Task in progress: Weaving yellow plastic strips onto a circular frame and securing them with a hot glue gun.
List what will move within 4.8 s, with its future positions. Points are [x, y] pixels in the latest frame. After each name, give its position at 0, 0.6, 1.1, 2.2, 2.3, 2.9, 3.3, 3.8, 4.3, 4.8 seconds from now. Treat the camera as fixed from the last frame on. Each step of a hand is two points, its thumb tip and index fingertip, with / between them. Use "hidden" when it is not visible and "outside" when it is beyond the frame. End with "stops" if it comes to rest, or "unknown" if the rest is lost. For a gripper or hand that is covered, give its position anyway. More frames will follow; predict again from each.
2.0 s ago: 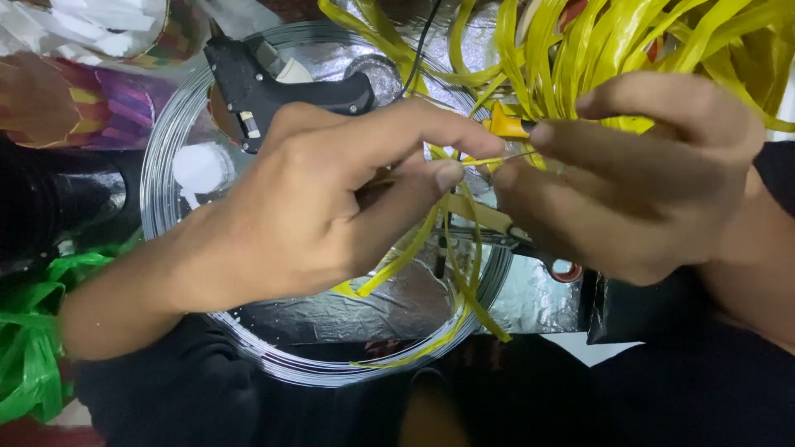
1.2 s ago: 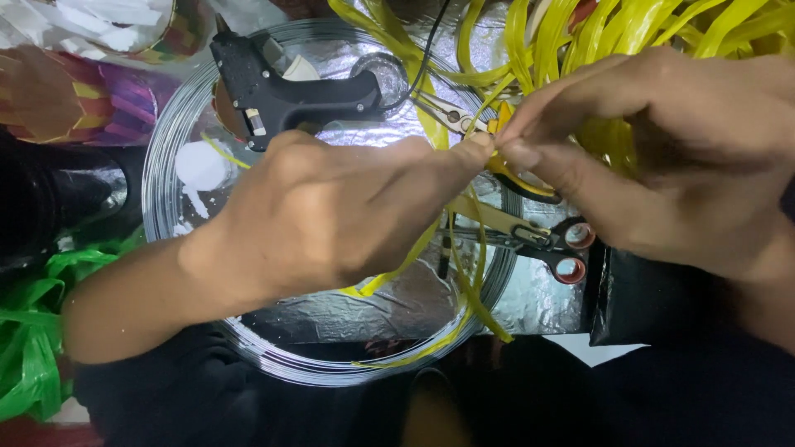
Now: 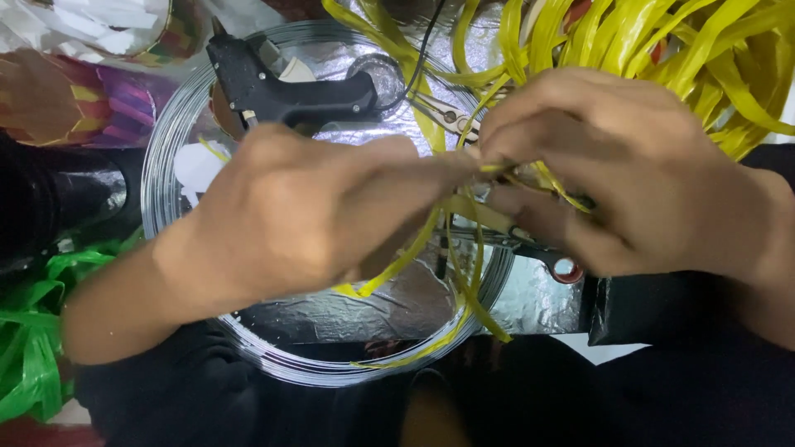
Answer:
wire wrapped in yellow plastic strip: [482, 168] [478, 170] [482, 187] [495, 144] [495, 143] [478, 126] [479, 58] [480, 135] [495, 73] [474, 122]
left hand: [430, 176]/[469, 158] [439, 170]/[463, 163] [446, 191]/[470, 192] [302, 158]/[387, 160] [298, 169]/[393, 171] [354, 144]/[434, 120] [322, 116]/[358, 87] [430, 157]/[434, 135] [390, 119]/[385, 103] [361, 169]/[360, 140]
right hand: [499, 201]/[486, 163] [520, 171]/[495, 150] [496, 181]/[485, 208] [657, 129]/[632, 117] [641, 135]/[633, 137] [569, 114]/[564, 108] [692, 76]/[654, 23] [563, 131]/[560, 108] [689, 46]/[663, 24] [628, 118]/[602, 80]

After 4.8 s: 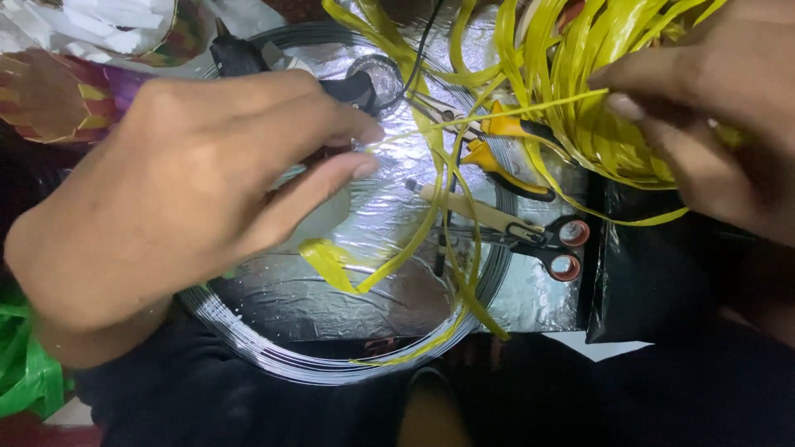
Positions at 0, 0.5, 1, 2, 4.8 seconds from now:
black hot glue gun: [255, 65] [255, 65] [255, 65] [255, 65] [712, 54]
wire wrapped in yellow plastic strip: [472, 119] [473, 152] [472, 138] [472, 152] [344, 83]
left hand: [361, 164]/[360, 135] [432, 186]/[426, 156] [388, 146]/[444, 135] [452, 179]/[460, 151] [326, 138]/[397, 136]
right hand: [625, 116]/[599, 78] [557, 147]/[526, 109] [558, 110]/[513, 118] [510, 145]/[499, 119] [710, 56]/[665, 54]

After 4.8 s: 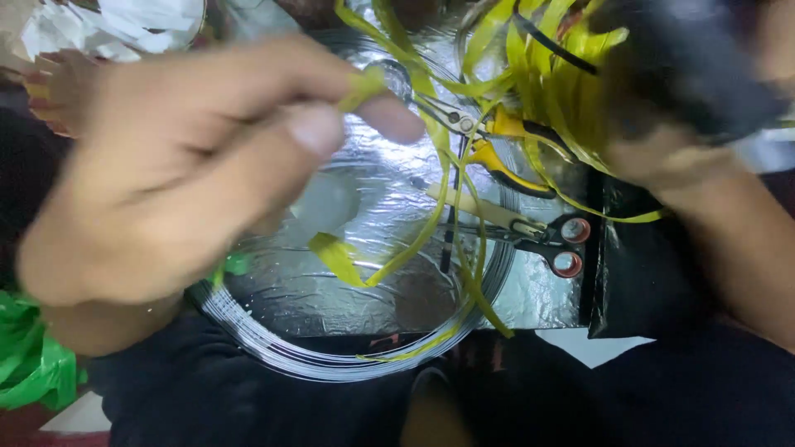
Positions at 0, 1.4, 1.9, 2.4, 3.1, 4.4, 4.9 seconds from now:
black hot glue gun: [689, 68] [656, 113] [599, 146] [616, 154] [593, 156] [583, 156] [584, 156]
wire wrapped in yellow plastic strip: [363, 87] [446, 91] [455, 87] [445, 75] [455, 90] [459, 94] [458, 96]
left hand: [348, 133]/[407, 134] [433, 109]/[429, 97] [440, 106]/[449, 83] [418, 89]/[445, 64] [440, 117]/[428, 109] [438, 121]/[435, 112] [446, 125]/[439, 110]
right hand: [690, 70]/[649, 69] [565, 121]/[618, 91] [514, 117]/[529, 125] [529, 110]/[548, 136] [531, 126]/[541, 124] [545, 121]/[559, 136] [551, 120]/[563, 137]

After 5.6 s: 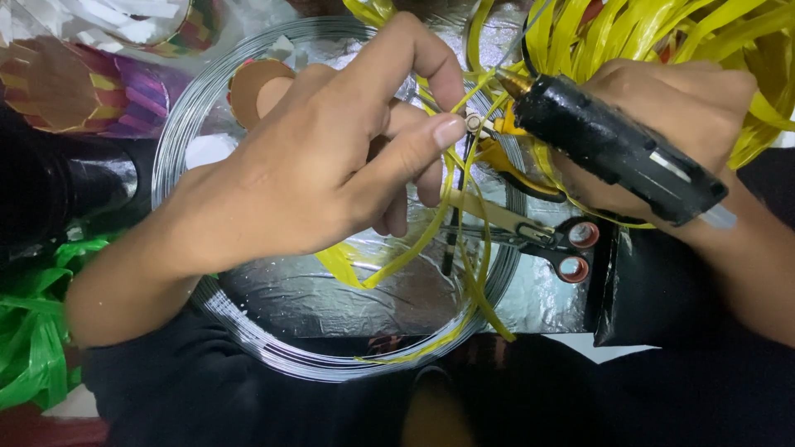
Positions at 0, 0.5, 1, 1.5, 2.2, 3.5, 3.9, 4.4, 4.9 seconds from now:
black hot glue gun: [615, 147] [618, 147] [605, 156] [605, 156] [606, 153] hidden hidden [299, 92] [299, 92]
wire wrapped in yellow plastic strip: [473, 92] [473, 91] [474, 89] [473, 90] [471, 88] [412, 141] [414, 118] [472, 119] [518, 147]
left hand: [458, 127]/[451, 105] [454, 127]/[450, 105] [450, 120]/[449, 105] [445, 113]/[447, 103] [441, 115]/[442, 106] [275, 233]/[294, 213] [317, 226]/[334, 207] [425, 127]/[418, 122] [499, 155]/[491, 153]
right hand: [546, 114]/[575, 128] [549, 118]/[575, 130] [565, 113]/[575, 135] [562, 111]/[576, 135] [560, 114]/[571, 133] [344, 154]/[370, 166] [320, 141]/[309, 81] [532, 127]/[565, 113] [542, 137]/[538, 114]

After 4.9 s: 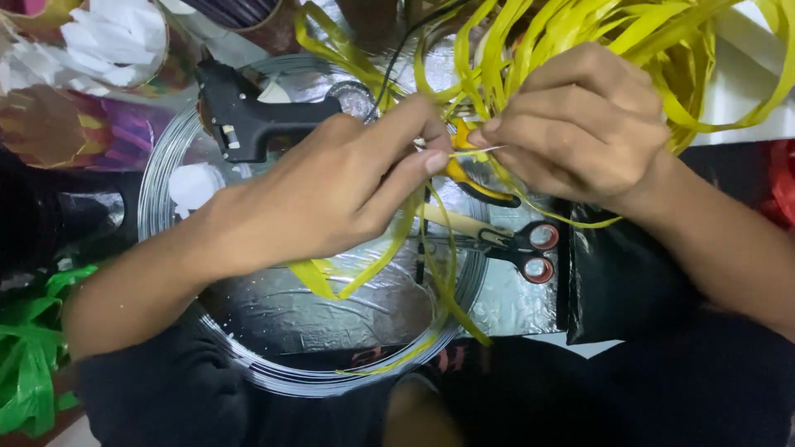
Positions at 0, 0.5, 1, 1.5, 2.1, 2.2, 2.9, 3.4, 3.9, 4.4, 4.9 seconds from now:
wire wrapped in yellow plastic strip: [462, 153] [461, 185] [460, 185] [458, 186] [459, 193] [459, 192] [448, 190] [457, 208] [461, 208] [448, 175] [457, 191]
left hand: [441, 159]/[437, 159] [437, 197]/[432, 195] [439, 202]/[433, 189] [417, 211]/[411, 202] [435, 207]/[423, 211] [437, 208]/[421, 211] [399, 191]/[404, 201] [437, 211]/[439, 210] [400, 201]/[436, 208] [389, 175]/[390, 191] [435, 200]/[422, 201]
right hand: [485, 143]/[480, 123] [475, 176]/[474, 163] [462, 180]/[473, 166] [467, 182]/[493, 165] [482, 189]/[474, 189] [486, 186]/[472, 185] [464, 214]/[466, 179] [505, 217]/[468, 205] [481, 217]/[462, 197] [552, 115]/[564, 107] [483, 191]/[468, 184]

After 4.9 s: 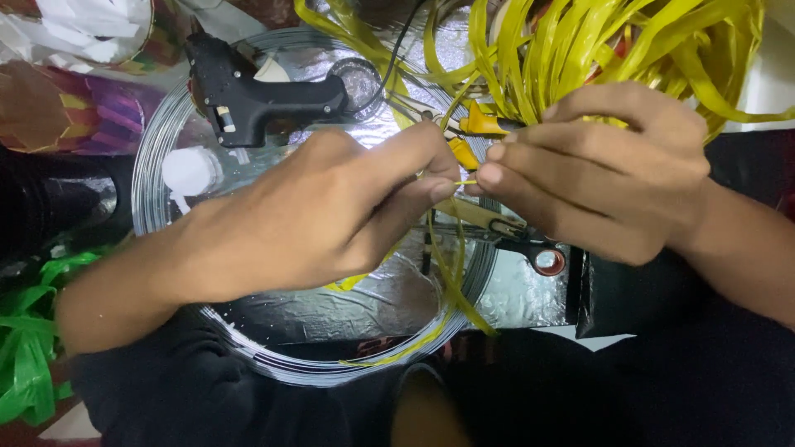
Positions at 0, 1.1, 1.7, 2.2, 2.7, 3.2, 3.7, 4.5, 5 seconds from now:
wire wrapped in yellow plastic strip: [465, 183] [469, 159] [473, 137] [473, 153] [478, 121] [473, 136] [478, 141] [450, 148] [450, 157]
left hand: [441, 192]/[428, 193] [390, 158]/[411, 167] [432, 166]/[419, 169] [433, 164]/[453, 172] [318, 148]/[414, 123] [365, 155]/[429, 128] [381, 143]/[446, 119] [406, 167]/[441, 135] [424, 167]/[433, 161]
right hand: [493, 182]/[477, 174] [522, 163]/[518, 117] [533, 126]/[513, 97] [542, 161]/[562, 116] [547, 114]/[565, 70] [555, 125]/[577, 96] [528, 133]/[513, 99] [476, 144]/[463, 138] [469, 146]/[485, 155]

